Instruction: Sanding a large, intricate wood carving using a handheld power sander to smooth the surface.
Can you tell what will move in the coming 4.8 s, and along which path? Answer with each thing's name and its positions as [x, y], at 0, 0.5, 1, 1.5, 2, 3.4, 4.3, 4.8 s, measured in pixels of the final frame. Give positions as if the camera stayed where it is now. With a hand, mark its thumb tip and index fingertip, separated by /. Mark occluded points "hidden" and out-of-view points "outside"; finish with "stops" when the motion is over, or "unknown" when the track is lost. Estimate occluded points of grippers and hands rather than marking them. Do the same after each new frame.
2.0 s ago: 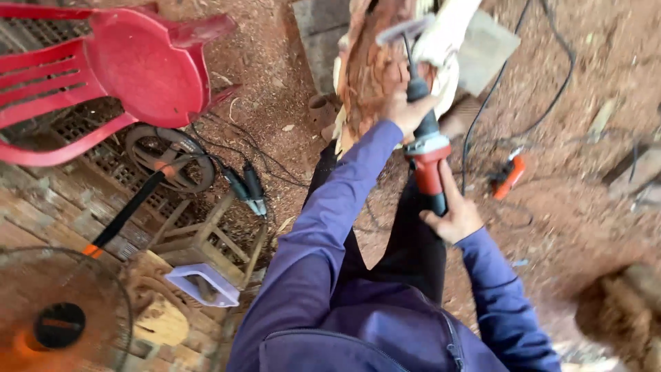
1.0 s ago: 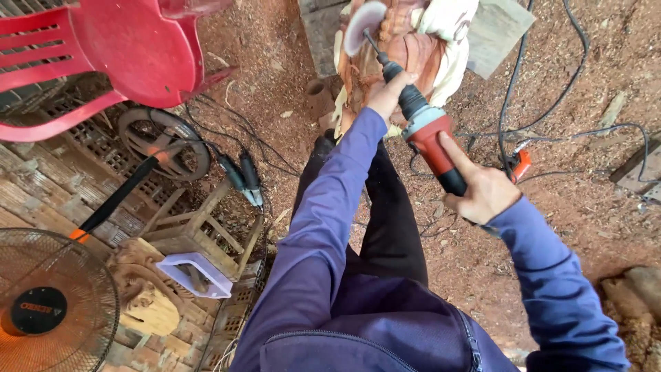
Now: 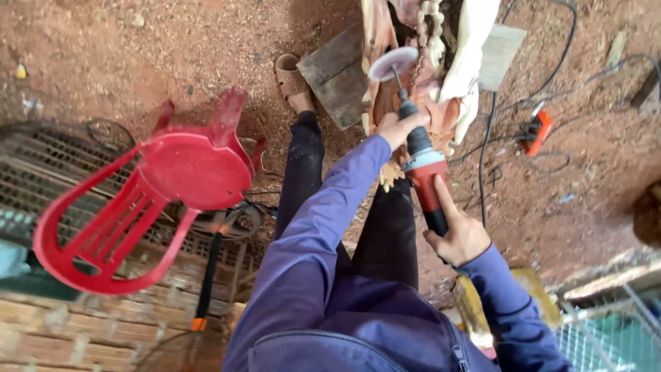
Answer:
red and black power sander: [423, 163] [425, 161] [396, 168] [374, 134] [344, 85] [320, 43] [289, 105] [315, 164]
left hand: [428, 121]/[416, 126] [439, 114]/[428, 107] [436, 133]/[418, 125] [418, 103]/[407, 85] [395, 67]/[395, 47] [384, 27]/[377, 5] [309, 22]/[308, 23] [328, 117]/[332, 113]
right hand: [426, 234]/[438, 179] [416, 235]/[438, 183] [360, 231]/[406, 191] [326, 190]/[375, 157] [275, 119]/[333, 114] [238, 76]/[305, 75] [344, 224]/[350, 205] unknown

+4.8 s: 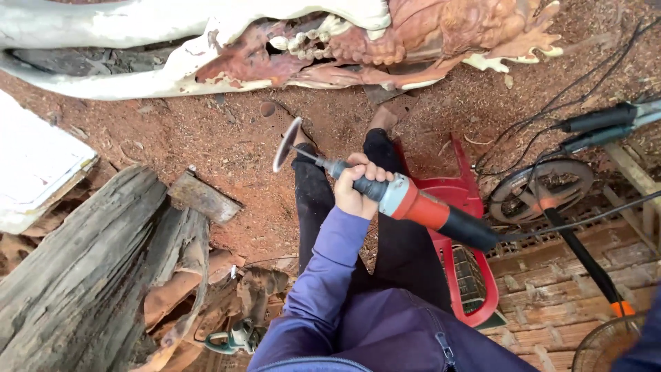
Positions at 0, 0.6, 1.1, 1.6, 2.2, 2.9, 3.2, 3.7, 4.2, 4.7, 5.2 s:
red and black power sander: [401, 197] [422, 184] [370, 163] [327, 166] [330, 160] [347, 171] [388, 169] [502, 87] [542, 73] [564, 104] [543, 129]
left hand: [364, 170]/[364, 163] [377, 157]/[379, 157] [367, 111]/[371, 106] [347, 122]/[343, 117] [351, 113]/[343, 113] [345, 120]/[346, 123] [386, 109]/[389, 106] [439, 58]/[454, 49] [471, 53]/[477, 46] [517, 49]/[521, 46] [507, 65]/[515, 63]

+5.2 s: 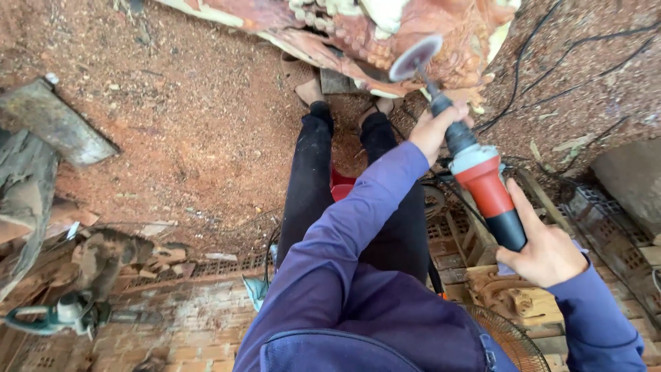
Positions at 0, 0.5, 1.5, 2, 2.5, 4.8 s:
red and black power sander: [476, 165] [483, 160] [485, 143] [476, 120] [446, 117] hidden
left hand: [467, 109]/[468, 109] [460, 113]/[464, 105] [469, 98]/[467, 106] [464, 76]/[455, 78] [429, 83]/[425, 87] unknown
right hand: [500, 251]/[511, 179] [525, 240]/[521, 167] [522, 211]/[521, 149] [497, 176]/[501, 123] [475, 165]/[470, 121] [547, 11]/outside

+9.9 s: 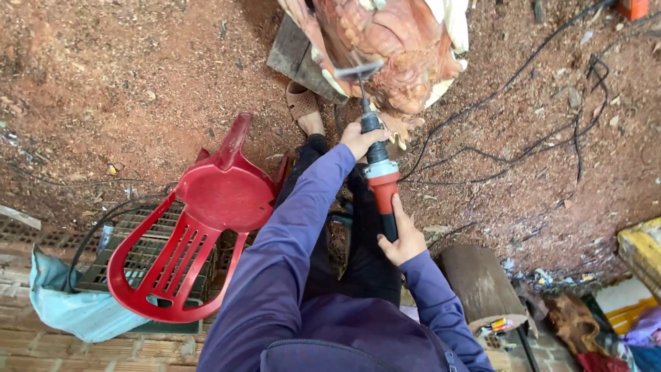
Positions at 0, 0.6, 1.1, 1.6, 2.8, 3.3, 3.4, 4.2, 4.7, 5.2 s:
red and black power sander: [382, 174] [367, 177] [376, 169] [405, 159] [353, 118] [336, 116] [344, 124] [337, 122] [325, 121] [320, 112]
left hand: [392, 134]/[384, 132] [381, 137]/[369, 128] [396, 127]/[384, 121] [423, 116]/[410, 119] [395, 92]/[369, 85] [372, 88]/[356, 80] [380, 95]/[362, 87] [366, 90]/[351, 78] [358, 92]/[339, 79] [353, 87]/[336, 75]
right hand: [379, 237]/[395, 195] [359, 240]/[382, 199] [365, 233]/[392, 191] [395, 230]/[424, 183] [291, 172]/[356, 147] [280, 175]/[336, 148] [294, 185]/[342, 154] [296, 192]/[338, 155] [281, 194]/[324, 155] [263, 183]/[318, 149]

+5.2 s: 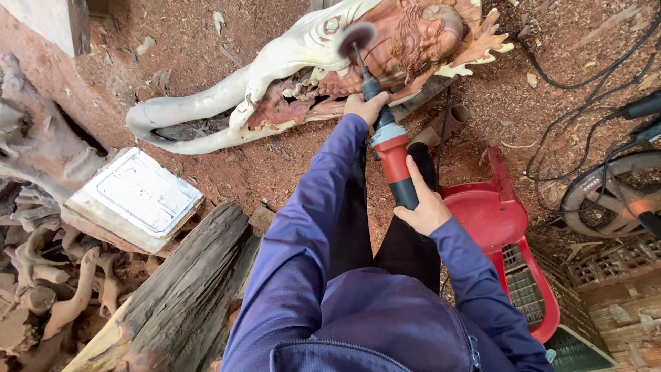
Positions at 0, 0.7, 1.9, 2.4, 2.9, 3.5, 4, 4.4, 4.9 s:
red and black power sander: [388, 138] [377, 143] [304, 140] [333, 148] [380, 129] [403, 118] [408, 112] [410, 110] [416, 85]
left hand: [392, 99]/[383, 105] [381, 103]/[373, 110] [313, 104]/[310, 107] [348, 111]/[344, 113] [390, 90]/[378, 91] [401, 77]/[395, 83] [410, 67]/[403, 77] [414, 64]/[409, 73] [418, 33]/[413, 46]
right hand: [395, 211]/[409, 157] [383, 213]/[396, 162] [296, 204]/[313, 159] [320, 215]/[348, 172] [375, 198]/[395, 149] [418, 190]/[424, 134] [416, 186]/[429, 130] [415, 184]/[430, 128] [422, 165]/[440, 101]

